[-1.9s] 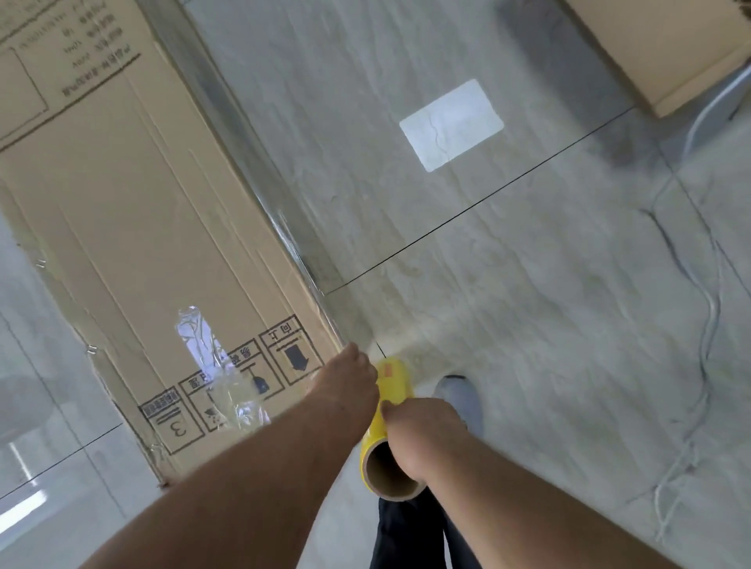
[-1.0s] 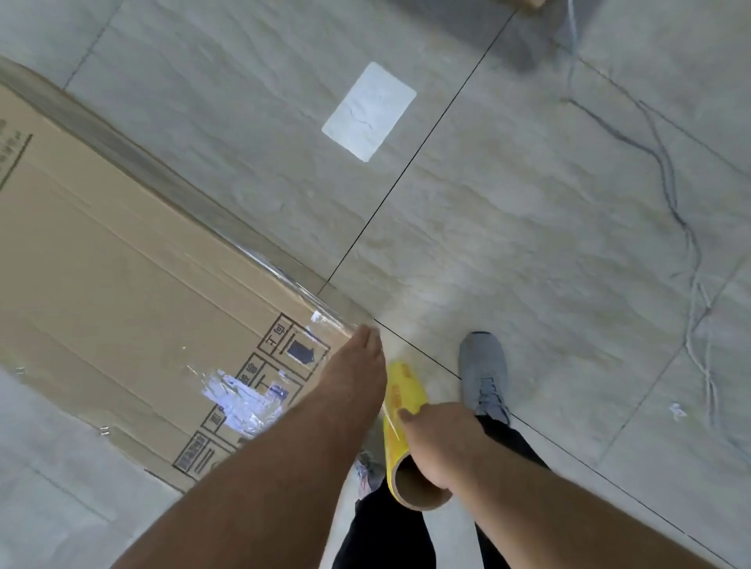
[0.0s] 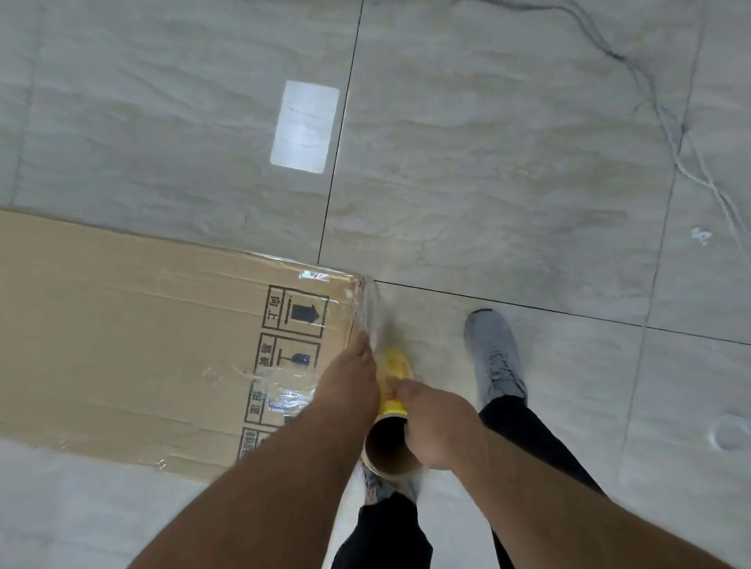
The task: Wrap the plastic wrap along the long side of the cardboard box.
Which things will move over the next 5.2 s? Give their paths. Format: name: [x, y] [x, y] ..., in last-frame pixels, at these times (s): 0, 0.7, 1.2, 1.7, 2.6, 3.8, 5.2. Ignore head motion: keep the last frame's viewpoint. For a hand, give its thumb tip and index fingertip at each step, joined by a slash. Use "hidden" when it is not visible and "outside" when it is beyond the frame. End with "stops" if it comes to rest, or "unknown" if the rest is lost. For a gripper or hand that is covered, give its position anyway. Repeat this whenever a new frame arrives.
yellow roll of plastic wrap: [393, 413] [383, 460] [372, 463] [357, 504] [342, 542] [278, 561] [199, 547]
left hand: [360, 401]/[366, 366] [373, 399]/[380, 359] [355, 430]/[376, 392] [339, 479]/[338, 465] [320, 498]/[326, 471] [267, 526]/[278, 499] [236, 509]/[277, 502]
right hand: [413, 422]/[386, 375] [411, 466]/[390, 427] [391, 495]/[392, 448] [371, 511]/[367, 484] [360, 559]/[351, 514] outside/[284, 564] outside/[220, 543]

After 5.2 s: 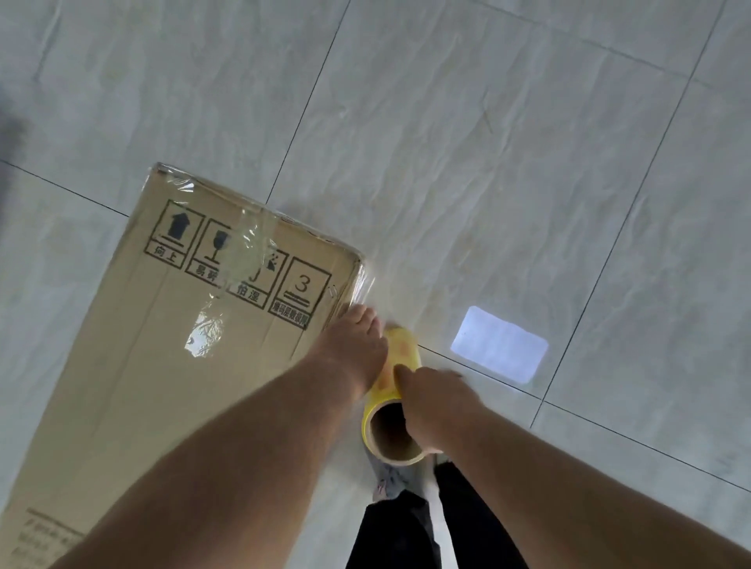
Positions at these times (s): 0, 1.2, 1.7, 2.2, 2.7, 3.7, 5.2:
yellow roll of plastic wrap: [395, 395] [339, 456] [341, 501] [308, 511] [307, 543] [289, 543] outside
left hand: [369, 350]/[385, 316] [308, 429]/[324, 394] [311, 448]/[340, 408] [305, 468]/[330, 427] [289, 491]/[314, 452] [270, 517]/[304, 475] outside/[259, 528]
right hand: [419, 407]/[404, 378] [355, 474]/[351, 435] [363, 524]/[355, 462] [322, 537]/[352, 481] [316, 549]/[310, 508] outside/[313, 522] outside/[267, 556]

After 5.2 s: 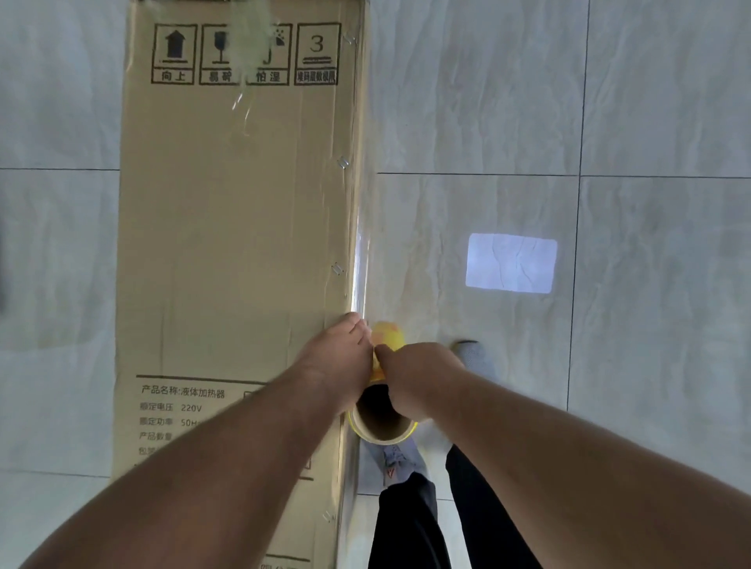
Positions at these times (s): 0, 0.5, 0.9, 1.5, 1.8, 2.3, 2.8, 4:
yellow roll of plastic wrap: [385, 381] [384, 387] [393, 427] [386, 433] [387, 430] [394, 472] [378, 472] [392, 551]
left hand: [357, 367]/[366, 335] [360, 369]/[374, 340] [361, 386]/[378, 346] [354, 418]/[366, 379] [334, 446]/[363, 389] [321, 439]/[355, 388] [323, 454]/[353, 407] [322, 502]/[362, 444]
right hand: [401, 379]/[385, 350] [405, 405]/[405, 358] [413, 434]/[390, 397] [411, 474]/[416, 408] [410, 467]/[404, 394] [413, 477]/[399, 454] [400, 500]/[402, 458] outside/[401, 514]

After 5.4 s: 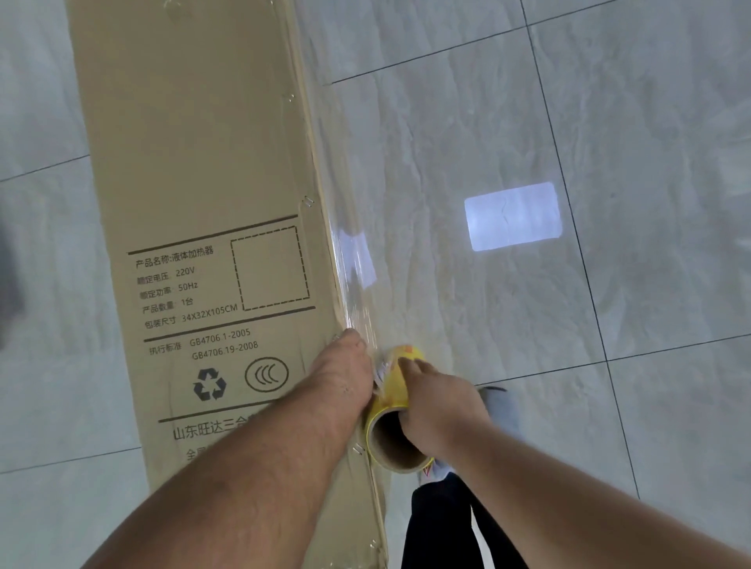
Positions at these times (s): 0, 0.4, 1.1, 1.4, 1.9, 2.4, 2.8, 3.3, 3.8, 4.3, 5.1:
yellow roll of plastic wrap: [401, 407] [415, 421] [410, 448] [412, 457] [418, 503] [424, 506] [419, 526] [426, 531] outside outside outside
left hand: [337, 392]/[347, 372] [354, 421]/[385, 367] [347, 451]/[363, 405] [352, 455]/[372, 409] [351, 480]/[373, 436] [357, 505]/[378, 451] [365, 507]/[381, 453] [375, 537]/[387, 474] [378, 542]/[387, 481] outside/[390, 542] outside/[377, 550]
right hand: [416, 405]/[403, 360] [446, 447]/[413, 382] [431, 466]/[425, 419] [448, 483]/[430, 420] [446, 522]/[417, 454] [451, 539]/[437, 468] [435, 541]/[406, 489] [461, 563]/[452, 497] outside/[411, 540] outside outside

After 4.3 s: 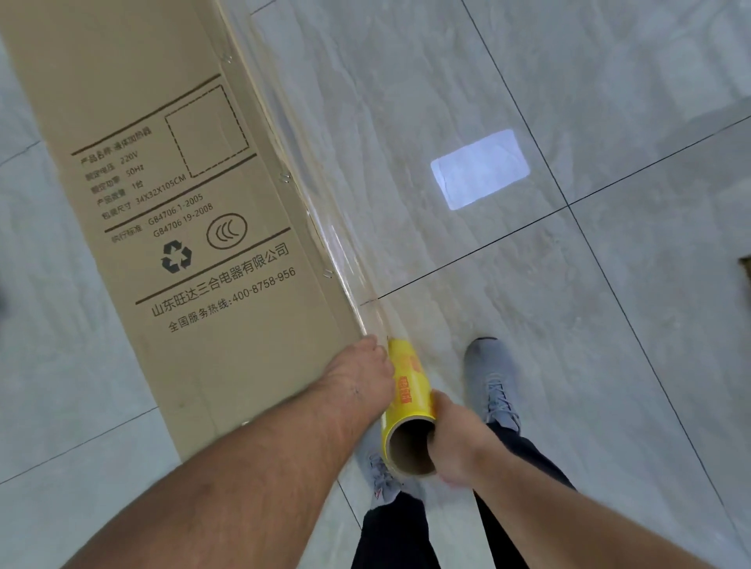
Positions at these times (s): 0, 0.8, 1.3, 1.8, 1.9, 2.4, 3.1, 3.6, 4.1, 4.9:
yellow roll of plastic wrap: [408, 405] [412, 446] [411, 468] [358, 478] [359, 474] [357, 518] [365, 516] [367, 502] [306, 523] [279, 510]
left hand: [368, 393]/[385, 371] [360, 396]/[373, 378] [362, 392]/[382, 376] [349, 414]/[363, 389] [345, 414]/[362, 390] [341, 422]/[368, 399] [341, 412]/[369, 389] [336, 414]/[357, 391] [324, 427]/[356, 406] [304, 433]/[342, 420]
right hand: [439, 431]/[434, 397] [427, 497]/[424, 454] [436, 513]/[437, 483] [376, 519]/[381, 450] [374, 521]/[395, 455] [363, 557]/[376, 491] [357, 511]/[384, 491] [357, 488]/[371, 540] [260, 540]/[321, 518] [226, 531]/[289, 518]

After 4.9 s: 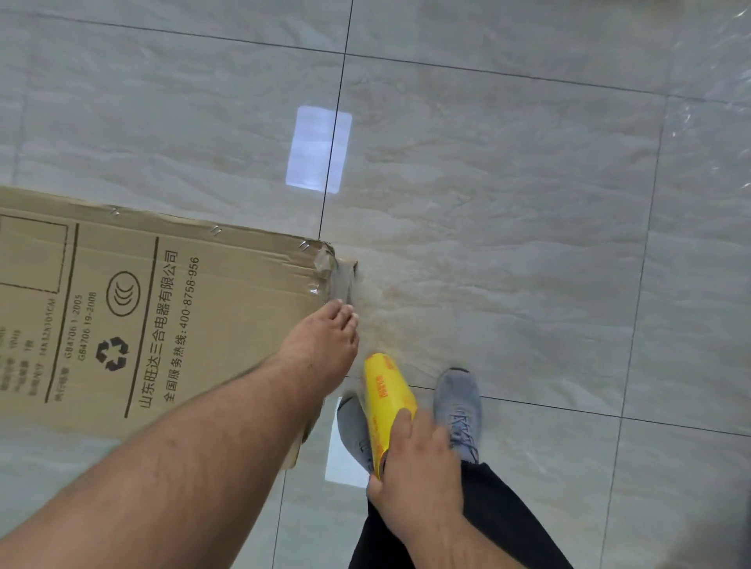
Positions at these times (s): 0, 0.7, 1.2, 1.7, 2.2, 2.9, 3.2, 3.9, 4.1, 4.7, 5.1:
yellow roll of plastic wrap: [391, 415] [384, 429] [376, 459] [384, 452] [357, 506] [289, 487] [274, 517] [266, 520] [266, 526] [250, 512] [203, 532]
left hand: [344, 352]/[361, 318] [345, 389]/[360, 353] [346, 396]/[368, 361] [348, 452]/[379, 414] [296, 452]/[311, 435] [294, 457]/[304, 441] [275, 468]/[284, 452] [265, 477]/[276, 456] [270, 478]/[276, 465] [242, 487]/[280, 475] [228, 493]/[267, 486]
right hand: [370, 468]/[405, 413] [402, 417]/[393, 438] [360, 460]/[393, 469] [416, 462]/[363, 467] [349, 496]/[343, 520] [312, 487]/[268, 482] [280, 503]/[250, 525] [285, 513]/[250, 502] [267, 509]/[245, 515] [259, 523]/[239, 496] [220, 514]/[191, 522]

